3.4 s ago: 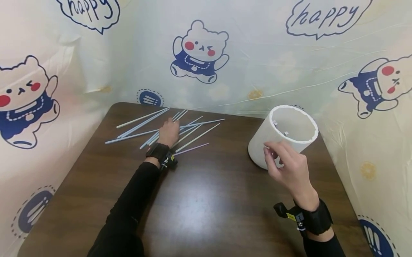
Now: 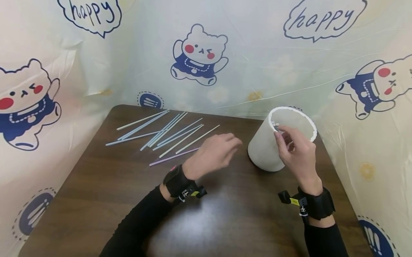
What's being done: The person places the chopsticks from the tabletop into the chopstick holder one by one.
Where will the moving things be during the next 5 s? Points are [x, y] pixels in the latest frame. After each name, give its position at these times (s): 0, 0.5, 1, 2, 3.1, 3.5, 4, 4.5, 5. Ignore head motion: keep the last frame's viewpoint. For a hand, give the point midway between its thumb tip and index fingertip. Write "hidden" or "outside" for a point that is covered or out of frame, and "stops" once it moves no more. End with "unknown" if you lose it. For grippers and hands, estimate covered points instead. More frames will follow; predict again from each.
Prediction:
pale green chopstick: [198, 139] [198, 139] [197, 138] [207, 125] [270, 161] [294, 142] [293, 137] hidden hidden
left hand: [236, 146] [181, 145] [175, 151] [196, 125] [260, 179] [279, 155] [270, 155] [251, 162] [208, 158]
right hand: [278, 133] [270, 142] [261, 149] [264, 148] [275, 147] [291, 136] [286, 137] [286, 139] [277, 145]

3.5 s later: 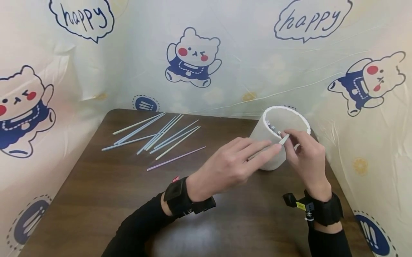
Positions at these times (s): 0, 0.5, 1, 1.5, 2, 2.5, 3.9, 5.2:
purple chopstick: [176, 158] [176, 158] [176, 158] [176, 158] [176, 158] [178, 155] [202, 135] [277, 137]
left hand: [271, 153] [264, 154] [246, 162] [204, 159] [155, 167] [149, 165] [180, 142] [272, 144]
right hand: [284, 134] [280, 136] [279, 137] [270, 144] [253, 151] [242, 159] [245, 148] [281, 132]

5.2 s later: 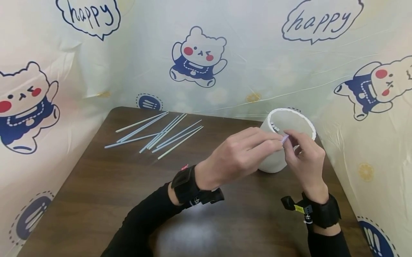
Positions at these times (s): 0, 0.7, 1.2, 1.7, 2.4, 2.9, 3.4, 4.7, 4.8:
pale green chopstick: [180, 143] [180, 143] [180, 143] [180, 143] [180, 142] [182, 141] [182, 127] [258, 165] [263, 162]
left hand: [279, 147] [279, 145] [272, 148] [231, 154] [159, 158] [158, 154] [174, 126] [255, 182] [260, 179]
right hand: [287, 135] [280, 137] [284, 138] [282, 140] [276, 140] [279, 141] [278, 141] [259, 154] [264, 151]

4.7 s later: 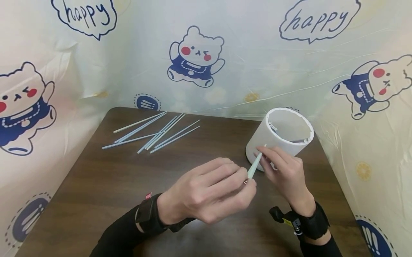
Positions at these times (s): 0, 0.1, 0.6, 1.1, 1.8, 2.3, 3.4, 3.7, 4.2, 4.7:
pale green chopstick: [255, 166] [260, 162] [287, 145] [282, 140] hidden hidden hidden hidden hidden hidden
blue chopstick: [175, 139] [175, 139] [175, 139] [175, 139] [175, 139] [175, 139] [176, 132] [178, 128] [211, 135] [252, 165]
left hand: [252, 182] [258, 179] [280, 157] [263, 149] [229, 152] [165, 144] [156, 138] [170, 126] [202, 139] [246, 188]
right hand: [257, 154] [262, 150] [280, 138] [279, 139] [279, 139] [275, 141] [271, 142] [271, 142] [252, 148] [257, 150]

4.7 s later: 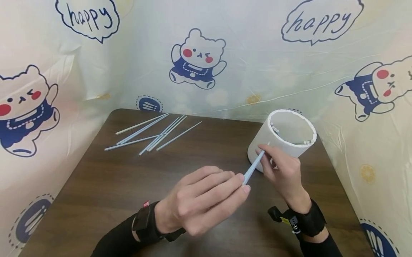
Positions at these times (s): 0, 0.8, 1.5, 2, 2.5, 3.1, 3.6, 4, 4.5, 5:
blue chopstick: [254, 167] [276, 147] hidden hidden hidden hidden hidden hidden hidden hidden
blue chopstick: [179, 136] [179, 136] [179, 136] [179, 136] [179, 135] [177, 127] [192, 125] [227, 145] [254, 157] [270, 148]
left hand: [247, 190] [268, 156] [250, 156] [178, 146] [156, 148] [169, 130] [188, 132] [218, 164] [244, 173] [265, 159]
right hand: [258, 152] [274, 143] [279, 140] [274, 144] [270, 145] [270, 143] [267, 145] [258, 146] [268, 146] [271, 142]

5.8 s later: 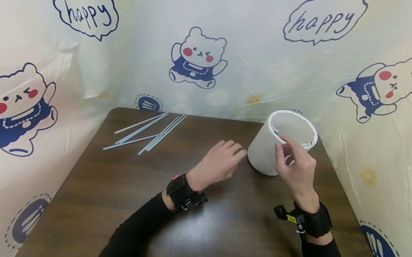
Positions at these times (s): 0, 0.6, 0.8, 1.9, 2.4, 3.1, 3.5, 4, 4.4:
pale green chopstick: [167, 133] [167, 133] [167, 133] [172, 129] [197, 134] [253, 178] [270, 159] [278, 147] [285, 143]
left hand: [240, 157] [163, 146] [150, 150] [162, 137] [184, 139] [242, 203] [260, 179] [270, 152] [273, 148]
right hand: [279, 142] [271, 144] [270, 145] [276, 143] [265, 148] [263, 157] [276, 146] [278, 144] [282, 143]

